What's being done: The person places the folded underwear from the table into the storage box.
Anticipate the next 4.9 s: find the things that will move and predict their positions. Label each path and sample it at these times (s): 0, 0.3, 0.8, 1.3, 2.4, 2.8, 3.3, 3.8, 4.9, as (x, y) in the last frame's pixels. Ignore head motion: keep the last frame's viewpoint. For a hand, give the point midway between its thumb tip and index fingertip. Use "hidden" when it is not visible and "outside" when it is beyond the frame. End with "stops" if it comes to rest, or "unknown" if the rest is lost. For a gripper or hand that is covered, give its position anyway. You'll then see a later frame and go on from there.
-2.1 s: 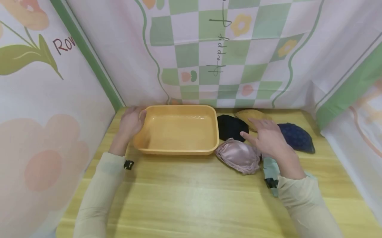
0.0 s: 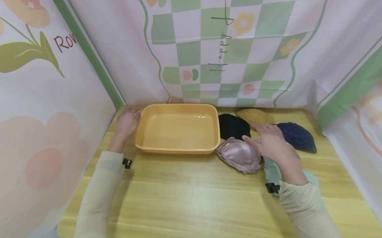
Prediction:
right hand: (255, 129) (255, 130) (255, 131) (255, 133) (255, 139) (255, 142) (253, 144) stops

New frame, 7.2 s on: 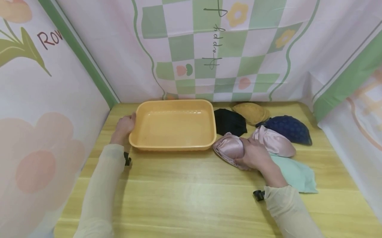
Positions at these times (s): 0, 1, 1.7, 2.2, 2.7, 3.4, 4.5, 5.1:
mauve satin folded bra: (233, 150) (233, 150) (235, 149) (238, 145) (237, 141) (232, 136) (217, 126) (209, 123)
right hand: (245, 150) (245, 154) (247, 155) (250, 149) (249, 145) (242, 140) (228, 130) (220, 127)

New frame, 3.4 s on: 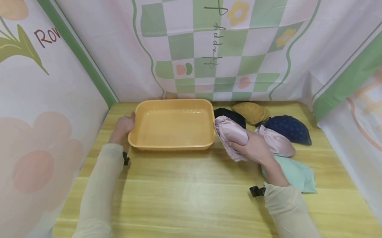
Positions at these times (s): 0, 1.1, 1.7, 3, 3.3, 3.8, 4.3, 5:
mauve satin folded bra: (232, 136) (217, 126) (209, 122) (189, 125) (186, 132) (189, 135) stops
right hand: (242, 140) (228, 130) (220, 127) (205, 129) (201, 133) (202, 134) (206, 133) (214, 130)

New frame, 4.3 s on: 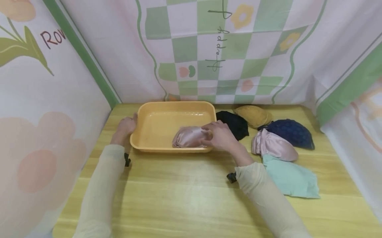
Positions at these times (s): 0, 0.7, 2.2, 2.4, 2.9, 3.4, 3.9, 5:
right hand: (208, 135) (216, 133) (235, 135) (237, 136) (245, 138) (251, 141) (256, 143) (268, 148)

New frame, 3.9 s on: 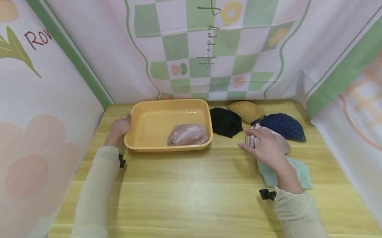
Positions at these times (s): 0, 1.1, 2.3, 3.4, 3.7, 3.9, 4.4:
right hand: (249, 138) (261, 143) (277, 149) (288, 157) (290, 161) (291, 163) (292, 167)

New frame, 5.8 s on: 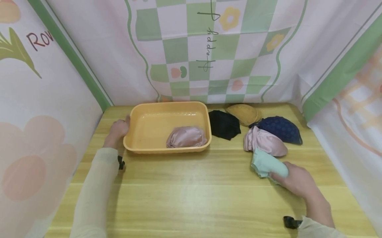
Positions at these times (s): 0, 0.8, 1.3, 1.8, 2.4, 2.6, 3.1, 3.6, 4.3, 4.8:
mint green folded bra: (269, 165) (269, 159) (269, 153) (265, 146) (257, 136) (254, 133) (245, 124) (234, 117) (211, 115) (196, 123)
right hand: (283, 172) (280, 163) (280, 155) (278, 148) (271, 141) (267, 138) (258, 129) (247, 120) (224, 120) (209, 127)

